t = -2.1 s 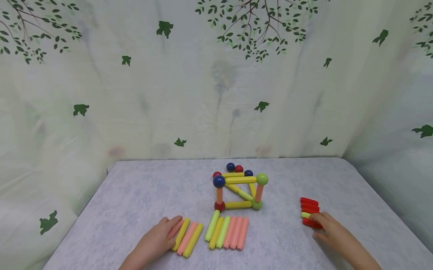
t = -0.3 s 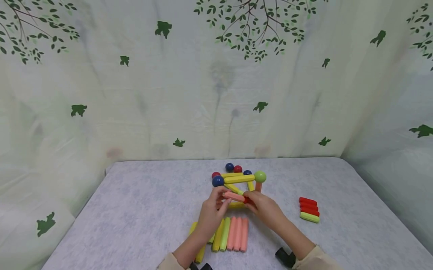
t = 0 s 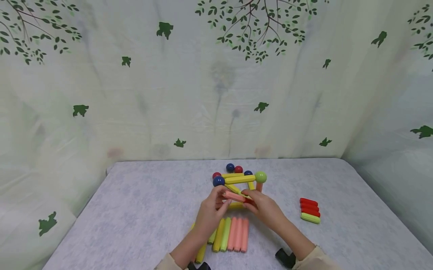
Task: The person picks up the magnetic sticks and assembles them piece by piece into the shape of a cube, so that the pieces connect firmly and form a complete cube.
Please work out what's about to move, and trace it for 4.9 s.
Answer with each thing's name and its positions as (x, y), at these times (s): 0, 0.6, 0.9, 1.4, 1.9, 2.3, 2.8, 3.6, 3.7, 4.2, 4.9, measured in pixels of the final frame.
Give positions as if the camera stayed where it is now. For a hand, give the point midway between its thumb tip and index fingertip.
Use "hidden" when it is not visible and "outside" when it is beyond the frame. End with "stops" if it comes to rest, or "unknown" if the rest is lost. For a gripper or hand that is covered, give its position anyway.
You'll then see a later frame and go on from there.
magnetic stick and ball frame: (238, 188) (239, 190) (239, 191) (237, 192) (236, 193) (236, 193) (235, 194) (236, 193) (235, 193) (226, 189) (224, 188)
long pink magnetic stick: (235, 197) (234, 193) (234, 192) (233, 191) (230, 191) (230, 191) (229, 191) (229, 191) (228, 191) (217, 185) (212, 180)
short red magnetic stick: (249, 201) (248, 199) (248, 198) (248, 200) (246, 203) (245, 203) (245, 203) (245, 203) (244, 203) (230, 201) (218, 197)
long light green magnetic stick: (212, 237) (212, 237) (212, 237) (212, 237) (212, 237) (212, 237) (207, 238) (216, 247) stops
left hand: (223, 195) (221, 186) (220, 185) (217, 182) (210, 206) (208, 207) (210, 213) (214, 210) (211, 201) (201, 185) (204, 169)
right hand: (235, 201) (233, 199) (235, 197) (251, 180) (249, 185) (249, 185) (249, 185) (249, 185) (248, 185) (233, 187) (225, 185)

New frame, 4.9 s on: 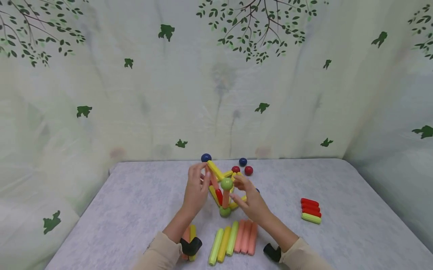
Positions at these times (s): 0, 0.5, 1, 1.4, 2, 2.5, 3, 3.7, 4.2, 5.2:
long pink magnetic stick: (253, 238) (253, 238) (253, 238) (253, 238) (254, 226) (233, 184) (230, 182) (227, 182) stops
red magnetic ball: (249, 171) (249, 171) (249, 171) (249, 171) (249, 171) (249, 171) (249, 171) (249, 171) (252, 176) (245, 179)
left hand: (205, 169) (222, 184) (206, 181) (206, 181) (205, 181) (206, 181) (213, 182) stops
right hand: (226, 185) (245, 195) (240, 204) (243, 217) (252, 226) (230, 185) (224, 184) (246, 169) (244, 174) (245, 192)

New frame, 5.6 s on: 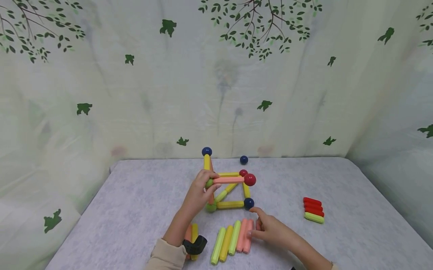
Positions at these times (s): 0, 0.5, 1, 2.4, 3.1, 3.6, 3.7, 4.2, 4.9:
long pink magnetic stick: (248, 236) (256, 230) (250, 193) stops
long yellow magnetic stick: hidden hidden hidden (176, 239) (192, 244) (196, 222) (199, 217) (216, 204) (225, 197)
short light green magnetic stick: (314, 218) (314, 218) (314, 218) (314, 218) (313, 219) (282, 209) (269, 209) (233, 204) (240, 201)
left hand: (214, 181) (213, 181) (213, 181) (179, 207) (196, 237) (194, 211) (196, 207) (207, 201) (218, 195)
right hand: (241, 222) (242, 219) (241, 189) (285, 199) (301, 221) (270, 210) (259, 208) (231, 204) (229, 203)

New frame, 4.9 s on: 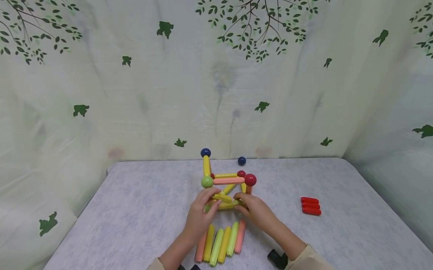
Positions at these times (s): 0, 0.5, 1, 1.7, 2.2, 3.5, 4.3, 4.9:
magnetic stick and ball frame: (227, 186) (227, 186) (227, 186) (227, 185) (227, 185) (221, 178) (217, 177) (214, 177)
short red magnetic stick: hidden hidden hidden hidden hidden (206, 180) (207, 168) (205, 168)
long pink magnetic stick: (229, 181) (229, 181) (229, 181) (229, 180) (229, 180) (216, 172) (200, 165) (196, 163)
red magnetic ball: (250, 180) (250, 180) (250, 180) (250, 179) (250, 178) (232, 182) (210, 181) (199, 181)
long pink magnetic stick: (249, 191) (249, 191) (249, 191) (249, 189) (249, 189) (232, 197) (210, 197) (201, 196)
long yellow magnetic stick: (223, 198) (225, 206) (224, 201) (224, 192) (224, 192) (212, 181) (196, 168) hidden
short light green magnetic stick: (238, 202) (240, 202) (239, 203) (238, 199) (238, 198) (224, 196) hidden hidden
left hand: (216, 196) (224, 205) (219, 201) (207, 184) (206, 183) (194, 162) (209, 181) (198, 180)
right hand: (227, 204) (227, 204) (223, 204) (222, 198) (225, 195) (236, 177) (234, 196) (230, 220)

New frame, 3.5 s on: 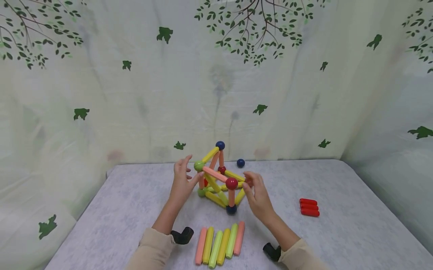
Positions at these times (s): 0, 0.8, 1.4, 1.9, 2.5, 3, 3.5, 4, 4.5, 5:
short red magnetic stick: (206, 181) (206, 170) stops
long pink magnetic stick: (215, 174) (199, 167) (195, 165) stops
red magnetic ball: (231, 184) (209, 183) (198, 183) (197, 183) (198, 183) (199, 184) (195, 184) stops
long pink magnetic stick: (231, 198) (209, 199) (200, 198) stops
long yellow magnetic stick: (211, 182) (195, 170) hidden hidden hidden hidden hidden hidden hidden hidden
long pink magnetic stick: (239, 238) (239, 238) (239, 238) (243, 228) (219, 181) (219, 180) (214, 178) stops
blue magnetic ball: (240, 163) (240, 163) (240, 163) (240, 163) (240, 163) (240, 163) (240, 163) (240, 162) (243, 166) (238, 174)
left hand: (193, 164) (208, 182) (197, 182) (196, 182) (197, 182) (206, 181) (201, 181) stops
right hand: (235, 178) (233, 198) (229, 221) (238, 224) (216, 181) (215, 180) (237, 167) (233, 164) (234, 166) (231, 174)

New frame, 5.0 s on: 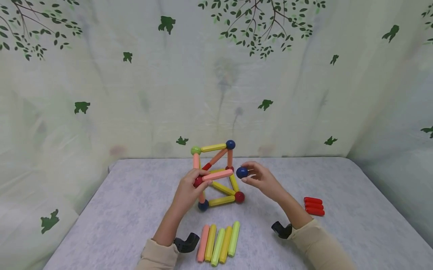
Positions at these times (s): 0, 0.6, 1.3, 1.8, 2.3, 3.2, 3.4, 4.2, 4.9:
long light green magnetic stick: (234, 238) (234, 238) (236, 230) (243, 188) (241, 187) stops
long pink magnetic stick: (203, 243) (203, 243) (203, 243) (203, 243) (203, 243) (203, 243) (200, 246) (197, 219) (207, 212)
short red magnetic stick: (315, 211) (315, 211) (315, 211) (315, 211) (315, 211) (315, 211) (316, 213) (259, 202) (232, 197)
left hand: (204, 179) (205, 180) (205, 179) (205, 179) (206, 177) (200, 226) (203, 236) (195, 212) (199, 209)
right hand: (235, 172) (237, 189) (230, 230) (233, 184) (232, 183) (299, 209) (301, 214) (249, 203) (223, 199)

